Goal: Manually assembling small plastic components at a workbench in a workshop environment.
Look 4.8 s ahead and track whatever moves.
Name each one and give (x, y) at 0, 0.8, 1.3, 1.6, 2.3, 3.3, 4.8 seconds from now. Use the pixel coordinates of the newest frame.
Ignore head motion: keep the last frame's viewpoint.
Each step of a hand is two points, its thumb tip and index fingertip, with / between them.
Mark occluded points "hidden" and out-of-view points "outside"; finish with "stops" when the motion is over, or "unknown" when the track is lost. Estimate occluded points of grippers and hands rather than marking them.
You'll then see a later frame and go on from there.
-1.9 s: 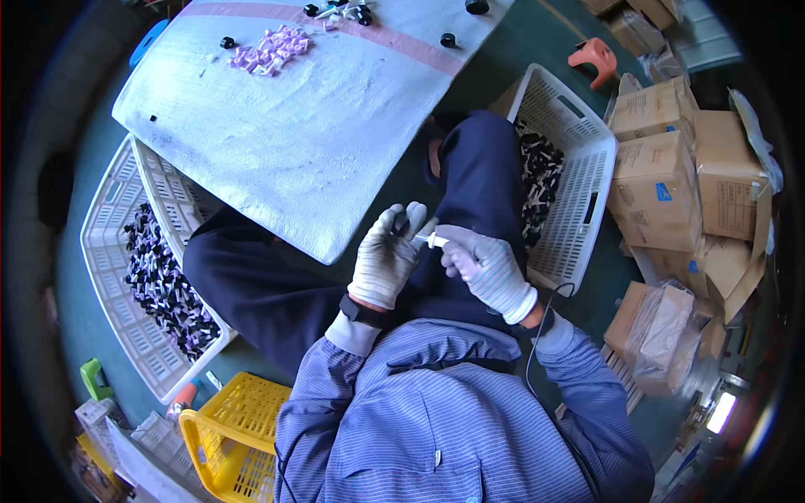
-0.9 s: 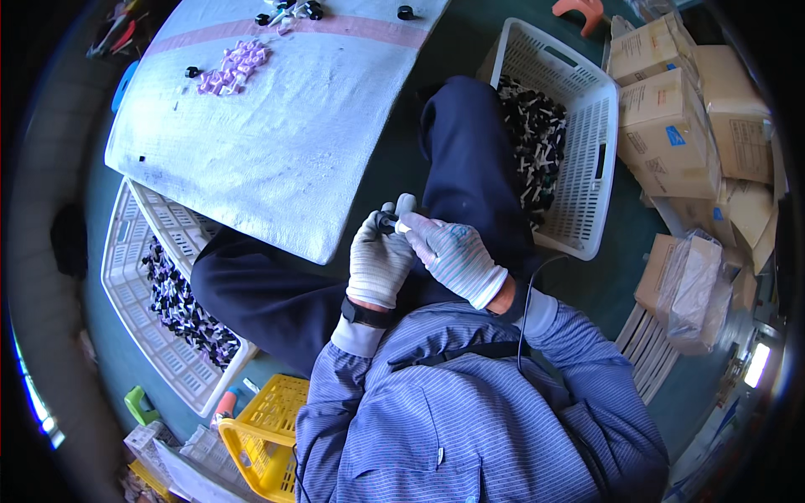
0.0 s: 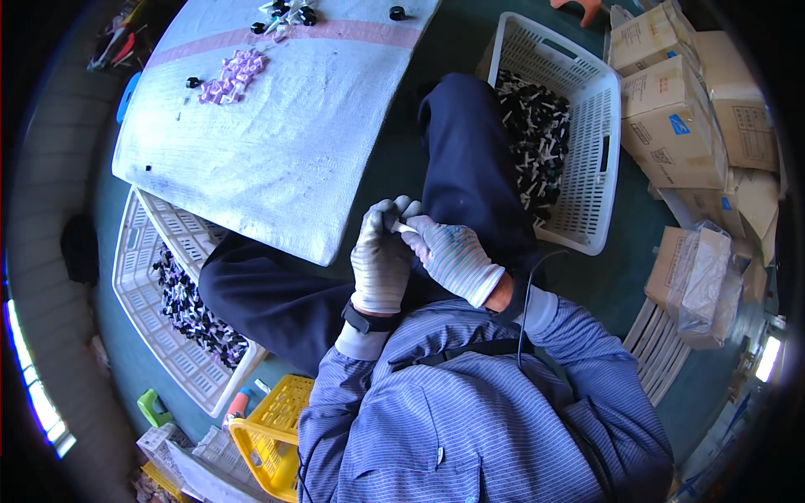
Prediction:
black round plastic cap: (389, 223) (356, 301) (335, 264) (364, 262) (376, 247) hidden (394, 292)
white plastic nozzle: (405, 228) hidden hidden hidden (394, 256) (422, 288) (414, 280)
left hand: (370, 215)/(387, 205) (380, 306)/(405, 281) (358, 274)/(369, 224) (405, 267)/(393, 217) (388, 248)/(366, 228) (430, 289)/(414, 284) (424, 292)/(408, 277)
right hand: (409, 238)/(409, 228) (398, 289)/(384, 266) (388, 264)/(371, 232) (403, 267)/(395, 248) (403, 259)/(398, 239) (424, 290)/(439, 283) (425, 282)/(413, 267)

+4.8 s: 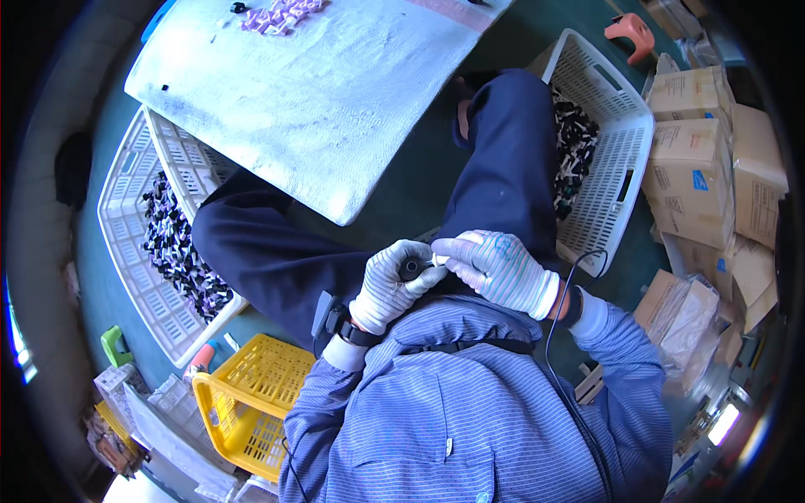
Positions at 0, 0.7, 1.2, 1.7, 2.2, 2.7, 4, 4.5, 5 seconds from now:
black round plastic cap: (411, 268) (417, 279) (418, 278) (415, 276) (428, 277) (428, 280) (420, 270) (424, 269) (428, 273)
white plastic nozzle: (440, 259) (445, 256) (457, 251) (443, 278) (455, 280) (452, 281) (442, 266) (443, 264) (448, 271)
right hand: (451, 264)/(441, 245) (449, 267)/(436, 238) (444, 266)/(443, 241) (437, 286)/(438, 268) (450, 284)/(452, 268) (445, 286)/(445, 274) (439, 283)/(433, 254) (444, 271)/(442, 256) (453, 281)/(455, 269)

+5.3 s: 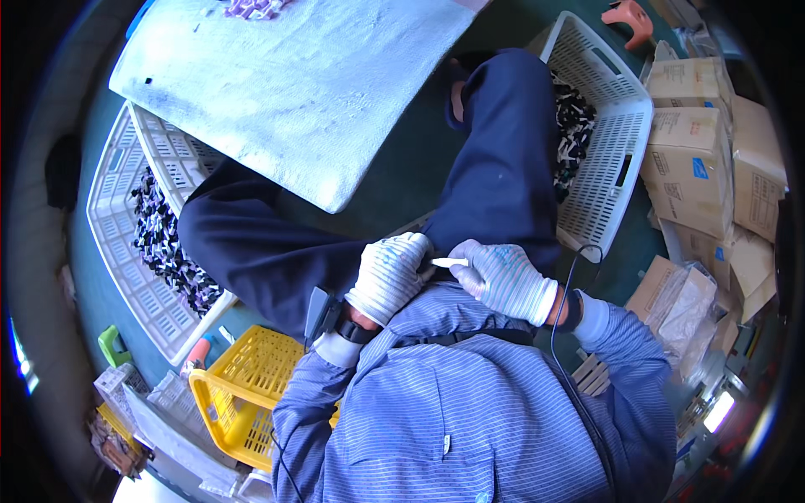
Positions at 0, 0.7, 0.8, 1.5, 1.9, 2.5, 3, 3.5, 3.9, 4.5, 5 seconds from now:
black round plastic cap: (426, 262) (421, 263) (421, 264) (418, 264) (417, 265) (418, 263) (419, 263) (419, 255) (394, 251) (381, 226) (343, 224)
white plastic nozzle: (449, 262) (439, 263) (439, 264) (429, 261) (431, 260) (426, 259) (426, 258) (439, 242) (432, 239) (444, 221) (447, 217)
left hand: (430, 266)/(425, 254) (431, 268)/(421, 258) (431, 269)/(420, 260) (430, 269)/(416, 259) (429, 268)/(416, 258) (428, 266)/(418, 257) (431, 267)/(419, 254) (426, 259)/(413, 251) (434, 257)/(411, 247) (353, 209)/(389, 204) (317, 210)/(348, 201)
right hand: (455, 271)/(458, 260) (441, 269)/(447, 260) (441, 267)/(444, 260) (428, 268)/(447, 262) (427, 261)/(442, 261) (426, 266)/(443, 262) (426, 265)/(440, 257) (443, 252)/(459, 246) (436, 254)/(433, 239) (446, 229)/(444, 222) (449, 225)/(443, 219)

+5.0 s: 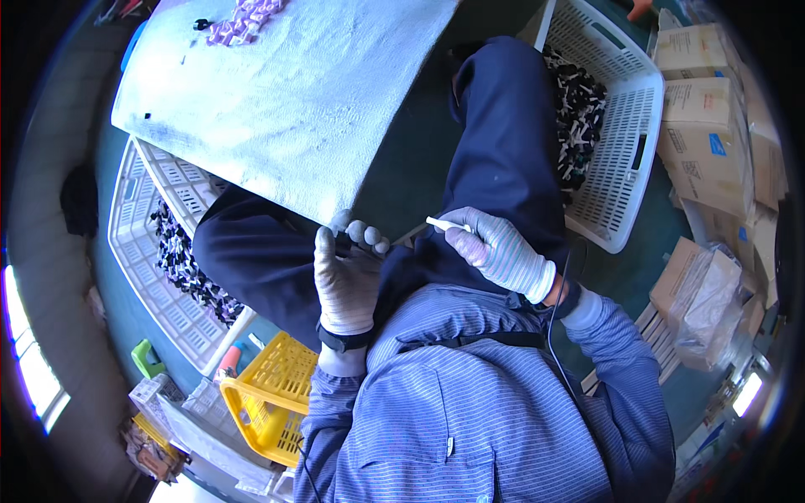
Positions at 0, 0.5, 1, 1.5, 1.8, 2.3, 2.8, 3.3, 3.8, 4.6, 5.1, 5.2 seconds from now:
black round plastic cap: (342, 243) (356, 236) (396, 216) (399, 216) (413, 215) (420, 214) (409, 250) hidden hidden hidden hidden hidden
white plastic nozzle: (447, 225) (439, 232) (474, 238) (466, 236) (458, 237) (447, 221) (450, 217) (452, 223) (447, 227) (451, 229) (440, 223) (441, 223)
left hand: (316, 232)/(344, 220) (341, 221)/(350, 211) (381, 197)/(397, 196) (375, 199)/(400, 193) (393, 201)/(419, 193) (396, 199)/(425, 191) (410, 218)/(419, 198) (455, 238)/(448, 212) (433, 231)/(451, 213) (451, 234)/(449, 224) (438, 243)/(435, 225) (437, 242)/(435, 225)
right hand: (448, 234)/(443, 227) (439, 251)/(434, 232) (462, 253)/(465, 238) (451, 246)/(457, 232) (458, 241)/(457, 227) (460, 227)/(445, 207) (476, 216)/(453, 209) (474, 218)/(461, 212) (465, 224)/(454, 211) (460, 233)/(449, 216) (452, 234)/(446, 221) (452, 234)/(446, 222)

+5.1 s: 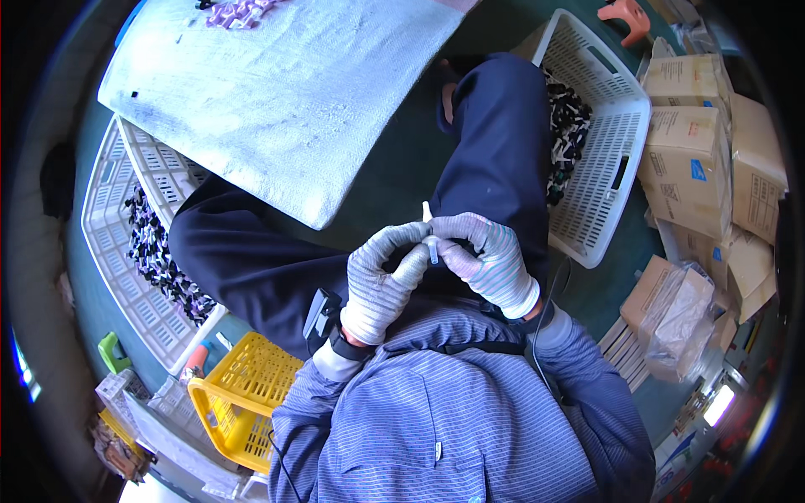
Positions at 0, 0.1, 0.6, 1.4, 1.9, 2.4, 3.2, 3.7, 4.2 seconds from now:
black round plastic cap: hidden hidden hidden hidden hidden hidden (363, 238) (391, 252) hidden
white plastic nozzle: (429, 230) (430, 230) (430, 236) (429, 252) (426, 241) (423, 243) (403, 249) (406, 247) hidden
left hand: (425, 250)/(423, 232) (425, 249)/(423, 232) (422, 244)/(421, 234) (407, 243)/(414, 231) (426, 253)/(419, 232) (417, 252)/(407, 225) (326, 211)/(358, 195) (385, 223)/(386, 197) (400, 229)/(426, 220)
right hand: (440, 242)/(435, 229) (440, 242)/(436, 230) (444, 244)/(436, 232) (428, 250)/(417, 229) (434, 245)/(419, 220) (425, 255)/(419, 222) (411, 260)/(405, 242) (400, 260)/(403, 250) (414, 262)/(411, 250)

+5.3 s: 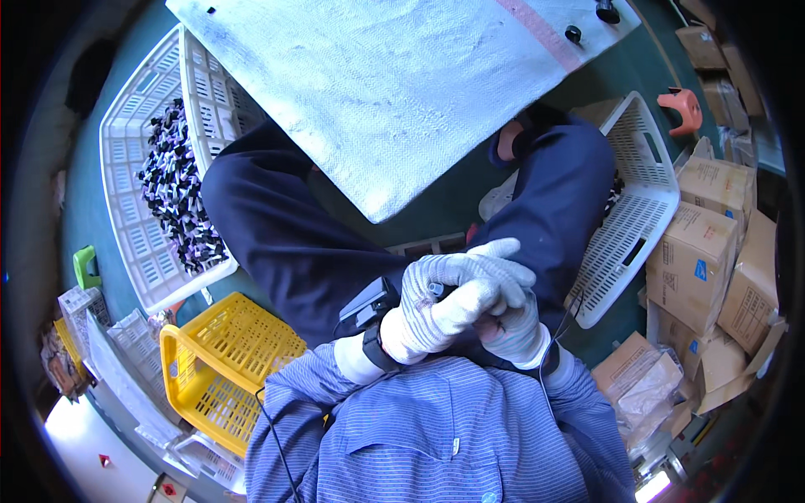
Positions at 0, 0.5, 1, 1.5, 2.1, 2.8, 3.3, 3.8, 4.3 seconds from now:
black round plastic cap: (439, 290) (446, 215) (395, 120) (374, 65) (376, 73) (389, 79) (387, 79) (393, 79) (398, 86)
pink plastic nozzle: hidden hidden hidden hidden outside (434, 56) (423, 76) (414, 72) (413, 74)
left hand: (492, 288)/(513, 293) (493, 223)/(493, 195) (427, 129)/(421, 97) (385, 75)/(382, 53) (388, 83)/(384, 59) (402, 89)/(397, 64) (401, 88)/(394, 63) (404, 89)/(396, 62) (407, 100)/(399, 68)
right hand: (466, 306)/(473, 282) (455, 246)/(450, 227) (477, 135)/(469, 127) outside outside (432, 56)/(432, 47) (421, 76)/(419, 66) (415, 73)/(410, 64) (414, 77)/(411, 72)

